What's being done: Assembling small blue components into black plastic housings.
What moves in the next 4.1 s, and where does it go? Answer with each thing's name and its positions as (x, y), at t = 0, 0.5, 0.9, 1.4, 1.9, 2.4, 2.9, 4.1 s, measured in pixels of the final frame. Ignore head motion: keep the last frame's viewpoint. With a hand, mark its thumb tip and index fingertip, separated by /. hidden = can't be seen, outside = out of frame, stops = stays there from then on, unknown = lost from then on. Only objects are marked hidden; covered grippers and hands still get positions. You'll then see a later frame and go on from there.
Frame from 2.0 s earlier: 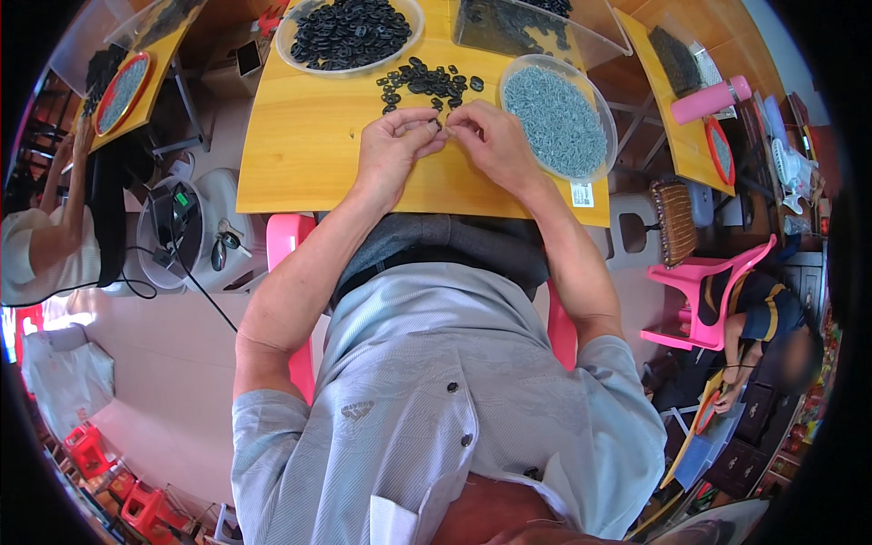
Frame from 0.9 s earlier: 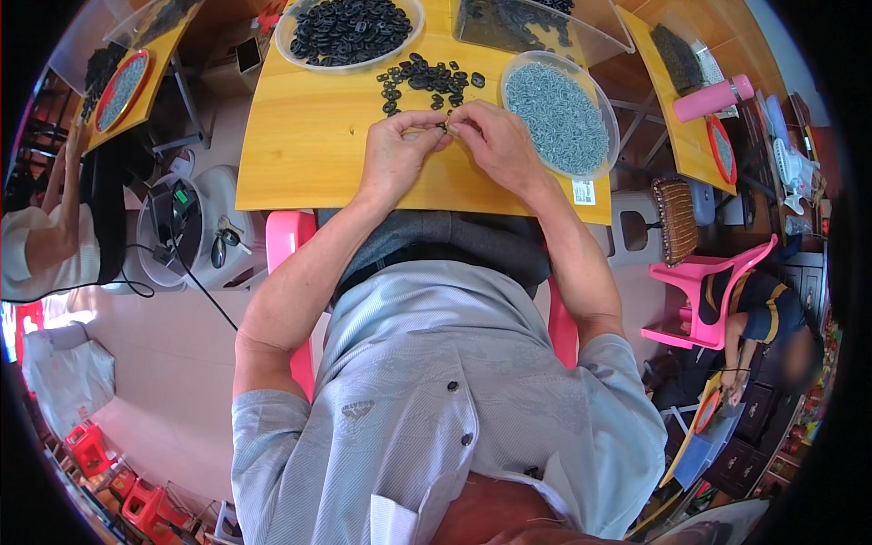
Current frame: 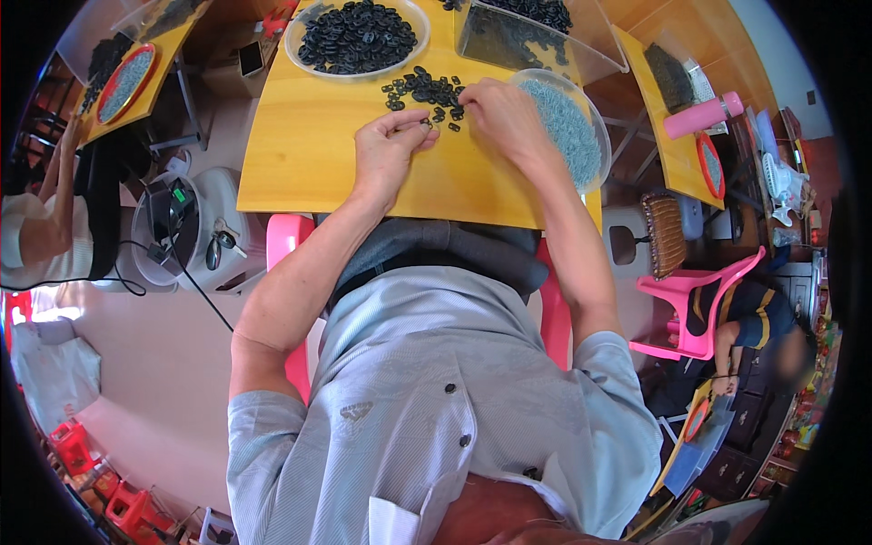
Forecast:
small black plastic insert: (426, 123) (429, 123) (431, 123) (425, 123) (428, 124) (435, 131) (436, 132) (440, 136)
black oval plastic housing: hidden hidden (458, 117) (455, 123) (451, 130) (453, 124) (449, 127) (444, 130)
right hand: (477, 99)/(471, 98) (465, 108)/(461, 106) (466, 121)/(462, 115) (453, 146)/(448, 136) (458, 142)/(458, 135) (461, 126)/(453, 128) (459, 127)/(451, 131) (454, 129)/(447, 137)

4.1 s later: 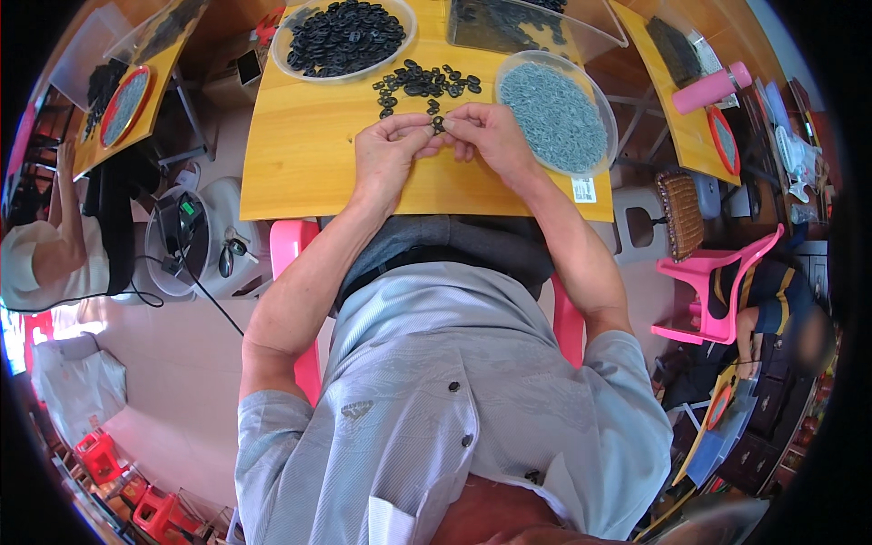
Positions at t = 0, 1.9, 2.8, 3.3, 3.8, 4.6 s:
black oval plastic housing: (439, 123) (443, 140) (446, 141) hidden hidden hidden
left hand: (429, 128)/(428, 120) (449, 157)/(443, 130) (453, 153)/(447, 137) (456, 162)/(441, 159) (447, 147)/(438, 142) (416, 121)/(419, 114)
right hand: (448, 121)/(444, 130) (449, 132)/(451, 131) (453, 137)/(456, 135) (432, 31)/(429, 27) (446, 98)/(449, 96) (447, 123)/(446, 115)

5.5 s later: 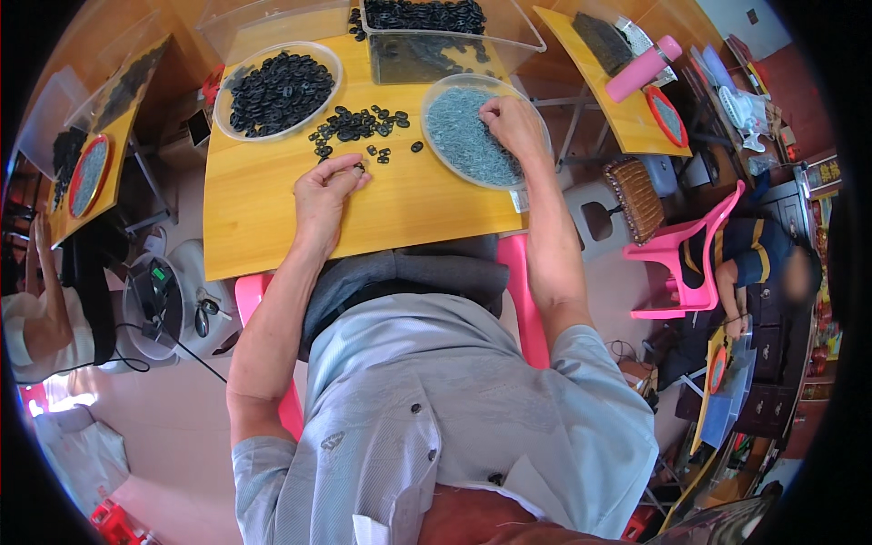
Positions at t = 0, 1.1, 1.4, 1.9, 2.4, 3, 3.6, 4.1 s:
small black plastic insert: (360, 166) (372, 168) (343, 155) (329, 152) (338, 154) (354, 161) (353, 160) (365, 164)
left hand: (357, 170)/(359, 158) (367, 170)/(369, 157) (342, 160)/(342, 147) (328, 155)/(327, 143) (337, 158)/(336, 146) (351, 164)/(351, 152) (348, 162)/(348, 152) (361, 167)/(362, 159)
right hand: (490, 114)/(485, 111) (422, 130)/(418, 133) (395, 157)/(392, 155) (385, 159)/(381, 156) (376, 163)/(379, 160) (371, 166)/(372, 160) (372, 164)/(370, 160) (379, 161)/(379, 157)

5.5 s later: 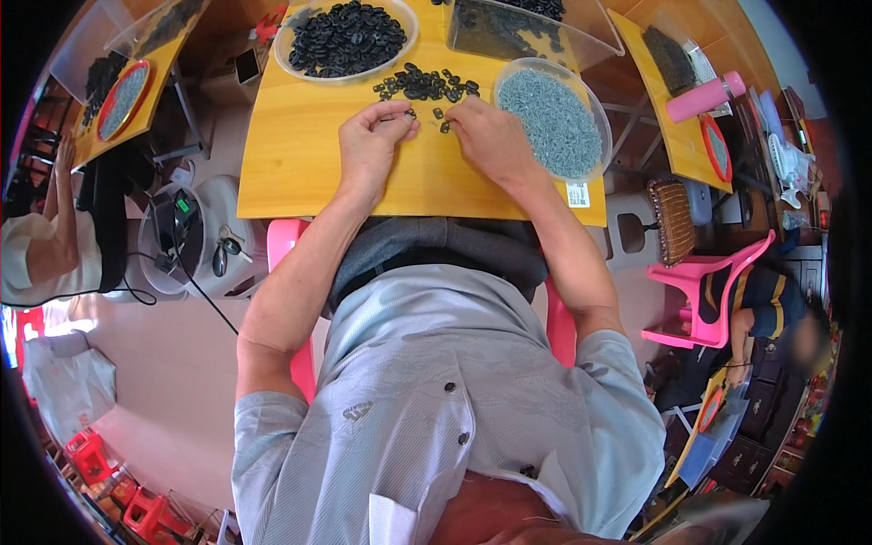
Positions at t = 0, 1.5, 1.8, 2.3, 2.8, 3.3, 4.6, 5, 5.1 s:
small black plastic insert: (410, 113) (418, 122) (418, 123) (422, 124) (422, 126) (425, 125) hidden hidden hidden
left hand: (407, 117)/(408, 106) (413, 123)/(414, 113) (414, 124)/(414, 114) (416, 125)/(415, 115) (415, 125)/(413, 115) (420, 124)/(418, 115) (402, 135)/(398, 128) (410, 147)/(403, 111) (418, 128)/(402, 108)
right hand: (456, 121)/(455, 116) (442, 116)/(431, 108) (439, 119)/(430, 112) (435, 123)/(427, 116) (434, 123)/(427, 117) (437, 120)/(431, 115) (404, 137)/(402, 117) (433, 106)/(422, 102) (445, 106)/(435, 101)

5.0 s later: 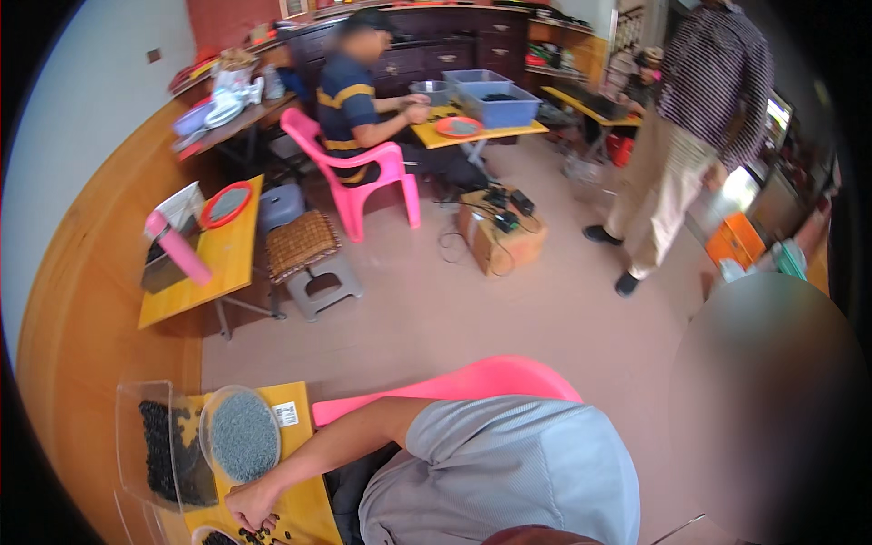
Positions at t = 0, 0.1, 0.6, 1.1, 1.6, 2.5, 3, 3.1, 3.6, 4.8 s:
left hand: outside (279, 539)/(270, 544) (271, 538)/(269, 540) outside outside outside/(263, 543) (279, 530)/(272, 527) stops
right hand: (262, 525)/(262, 529) (259, 518)/(258, 523) (272, 532)/(262, 533) (296, 532)/(296, 531) (253, 534)/(252, 535) (262, 507)/(261, 502) (274, 521)/(272, 520) (276, 520)/(274, 519) (278, 522)/(272, 524) (216, 417)/(220, 410)

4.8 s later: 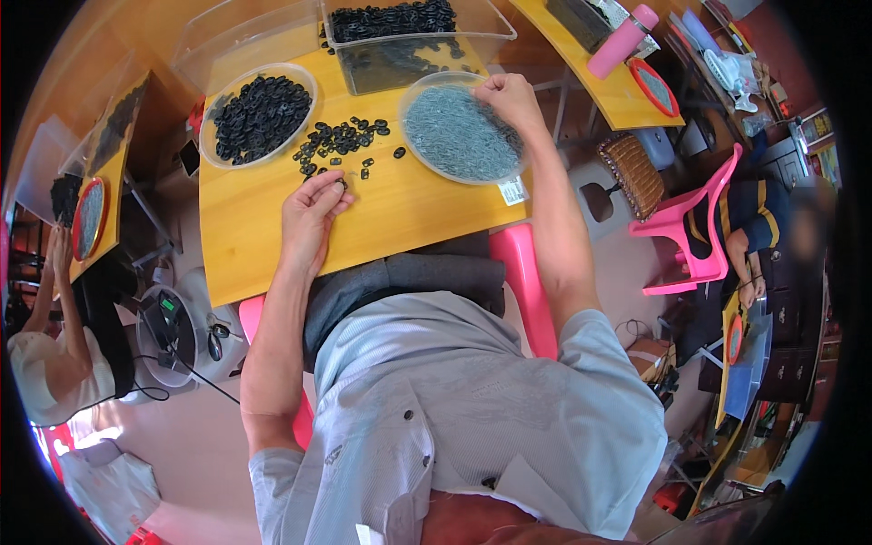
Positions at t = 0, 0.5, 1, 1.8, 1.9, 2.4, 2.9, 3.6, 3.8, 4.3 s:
small black plastic insert: (342, 183) (352, 177) (354, 180) (356, 178) (356, 180) (357, 181) (314, 168) (289, 165) (290, 166) (318, 166)
left hand: (338, 186)/(342, 174) (348, 182)/(348, 172) (353, 184)/(351, 174) (356, 185)/(354, 175) (356, 185)/(354, 176) (356, 185)/(353, 177) (316, 173)/(312, 165) (289, 169)/(284, 162) (291, 169)/(286, 162) (315, 172)/(311, 163)
right hand: (475, 93)/(481, 97) (362, 168)/(357, 167) (368, 177)/(366, 176) (370, 173)/(369, 172) (368, 176)/(368, 175) (366, 176)/(367, 179) (364, 133)/(360, 127) (340, 157)/(334, 156) (339, 164)/(331, 165) (349, 168)/(344, 165)

